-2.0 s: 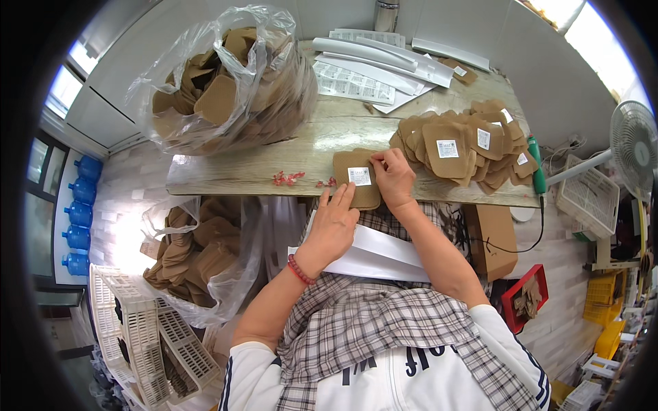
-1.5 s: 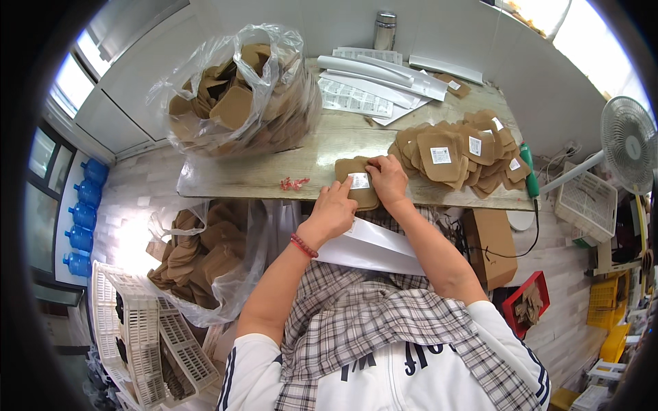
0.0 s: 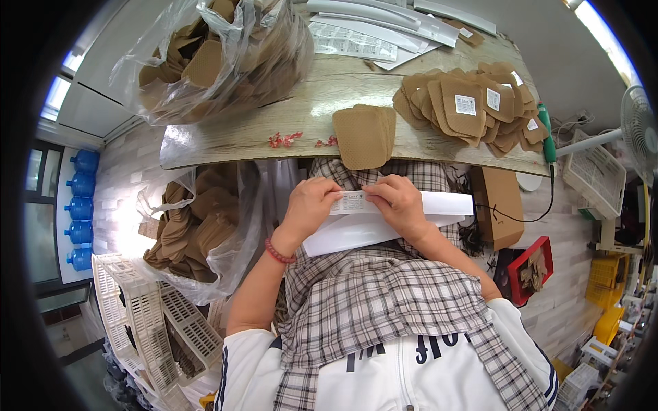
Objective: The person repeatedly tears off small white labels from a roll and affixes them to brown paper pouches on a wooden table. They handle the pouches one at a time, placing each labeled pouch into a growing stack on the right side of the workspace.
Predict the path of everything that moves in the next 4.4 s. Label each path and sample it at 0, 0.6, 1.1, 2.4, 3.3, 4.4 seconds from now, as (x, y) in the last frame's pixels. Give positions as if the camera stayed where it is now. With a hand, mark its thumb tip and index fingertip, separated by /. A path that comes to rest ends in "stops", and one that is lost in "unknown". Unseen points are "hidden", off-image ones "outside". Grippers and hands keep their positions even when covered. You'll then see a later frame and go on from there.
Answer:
small white label: (353, 201) (350, 200) (384, 142) (362, 138) stops
left hand: (340, 194)/(338, 192) (336, 193)/(338, 196) (345, 187)/(344, 186) (348, 180)/(350, 181) stops
right hand: (370, 199)/(368, 189) (364, 202)/(365, 202) (395, 137)/(394, 139) (372, 132)/(376, 133) (371, 131)/(374, 133) (372, 133)/(374, 111)

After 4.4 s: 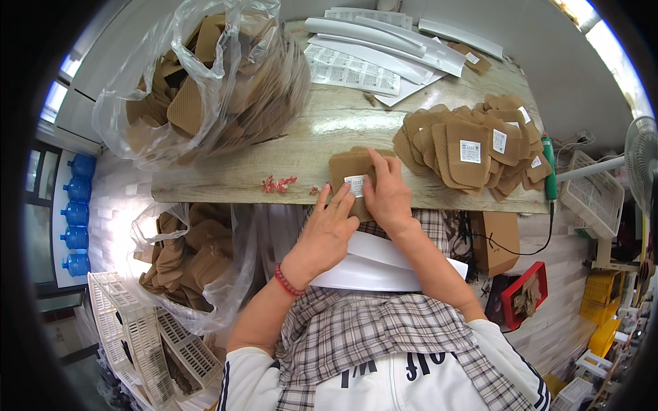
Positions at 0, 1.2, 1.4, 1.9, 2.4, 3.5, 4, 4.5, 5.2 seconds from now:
brown paper pouch: (355, 187) (355, 181) (355, 179) (357, 181) (382, 180) (480, 152) stops
small white label: (356, 186) (355, 176) (354, 176) (356, 179) (387, 168) (482, 151) stops
small white label: hidden hidden hidden hidden hidden (325, 249) (323, 248) (323, 267) (333, 258)
left hand: (345, 228)/(347, 229) (341, 233)/(339, 233) (342, 232)/(339, 231) (342, 233)/(341, 232) (338, 234)/(340, 234) (320, 234)/(324, 237) (317, 234)/(321, 238) (311, 233)/(319, 242) (332, 241)/(328, 242)
right hand: (370, 177)/(373, 153) (374, 160)/(376, 156) (370, 163)/(371, 157) (369, 167)/(377, 165) (409, 153)/(416, 148) (348, 249)/(340, 241) (342, 249)/(339, 242) (341, 258)/(344, 258) (346, 277)/(342, 275)

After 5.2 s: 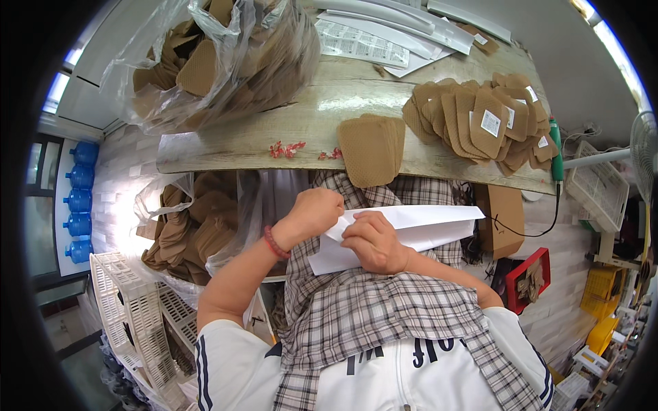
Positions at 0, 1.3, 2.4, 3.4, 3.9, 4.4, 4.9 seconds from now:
brown paper pouch: (367, 152) (367, 152) (367, 152) (365, 152) (364, 152) (485, 125) (483, 127)
small white label: (340, 226) (371, 154) (369, 157) (364, 152) (364, 150) (485, 123) (486, 126)
white label backing sheet: (396, 232) (389, 225) (389, 225) (389, 225) (389, 227) (390, 231) (344, 239)
left hand: (339, 209)/(335, 210) (351, 198)/(363, 176) (355, 197)/(368, 182) (357, 186)/(373, 163) (351, 197)/(350, 176) (347, 234)/(347, 220) (308, 254)/(292, 231)
right hand: (353, 245)/(349, 242) (380, 146)/(382, 145) (377, 147)/(380, 145) (393, 139)/(393, 135) (381, 142)/(389, 140) (495, 128)/(522, 115) (415, 256)/(406, 234)

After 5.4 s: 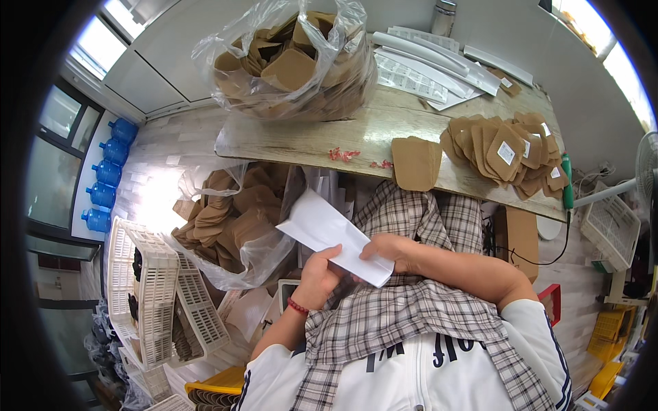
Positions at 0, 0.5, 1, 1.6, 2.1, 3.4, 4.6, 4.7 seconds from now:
white label backing sheet: (334, 236) (317, 214) (342, 206) hidden hidden hidden hidden hidden
curled white label sheet: (423, 51) (423, 51) (423, 51) (423, 53) (414, 55) (407, 193) (379, 173) (375, 173)
left hand: (338, 243)/(342, 235) (308, 224)/(308, 228) (404, 104)/(406, 95) (429, 57)/(432, 55) (421, 61)/(426, 55) (427, 229)/(430, 208) (324, 135)/(324, 123) (320, 131)/(322, 117)
right hand: (358, 253)/(354, 257) (409, 241)/(406, 236) (436, 240)/(435, 236) (439, 243)/(437, 233) (439, 245)/(438, 230) (483, 200)/(473, 193) (457, 181)/(453, 179) (455, 181)/(452, 181)

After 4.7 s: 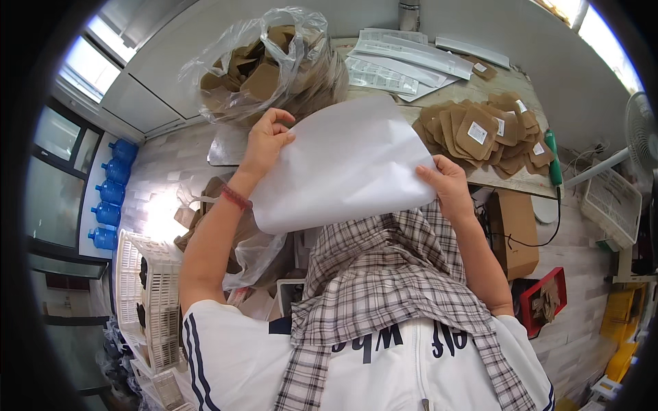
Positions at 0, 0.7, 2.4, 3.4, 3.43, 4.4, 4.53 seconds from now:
curled white label sheet: (341, 164) (313, 188) (400, 97) (400, 41) (399, 45) (406, 57) (406, 57)
folded white label sheet: (416, 54) (416, 54) (410, 56) outside outside (410, 214) (401, 221)
left hand: (293, 134)/(294, 120) (240, 189)/(246, 185) (363, 106)/(355, 91) (383, 46)/(389, 33) (383, 48)/(387, 36) (341, 224)/(351, 216) (340, 227)/(347, 223)
right hand: (420, 164)/(419, 165) (411, 200)/(404, 191) (447, 75)/(448, 62) (512, 7)/(511, 9) (517, 7)/(516, 8) (485, 215)/(484, 211) (474, 231)/(475, 227)

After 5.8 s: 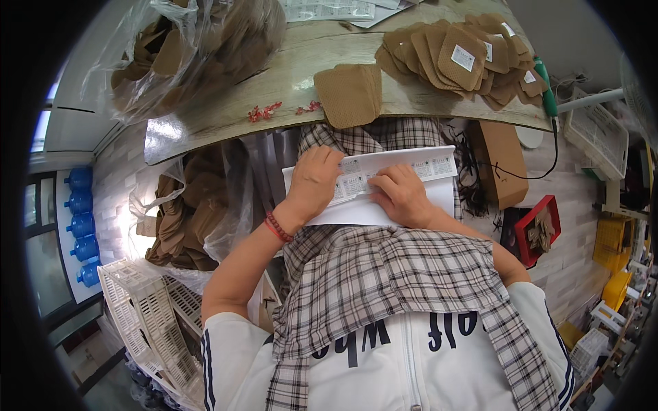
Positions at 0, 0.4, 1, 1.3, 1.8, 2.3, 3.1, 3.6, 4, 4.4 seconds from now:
small white label: hidden (351, 161) (348, 183) (385, 110) (354, 97) (355, 100) (354, 102) stops
folded white label sheet: (368, 185) (367, 179) (365, 189) (368, 182) (366, 154) stops
left hand: (336, 170)/(341, 158) (340, 162)/(340, 156) (338, 153)/(337, 162) (346, 165)/(335, 162) (347, 150)/(338, 149) stops
right hand: (375, 194)/(374, 182) (366, 170)/(361, 154) (367, 187)/(366, 185) (402, 108)/(403, 110) (364, 87)/(366, 88) (363, 92)/(367, 93) (363, 91)/(366, 92) (363, 92)/(366, 91) (361, 92)/(365, 90) (358, 95)/(363, 92)

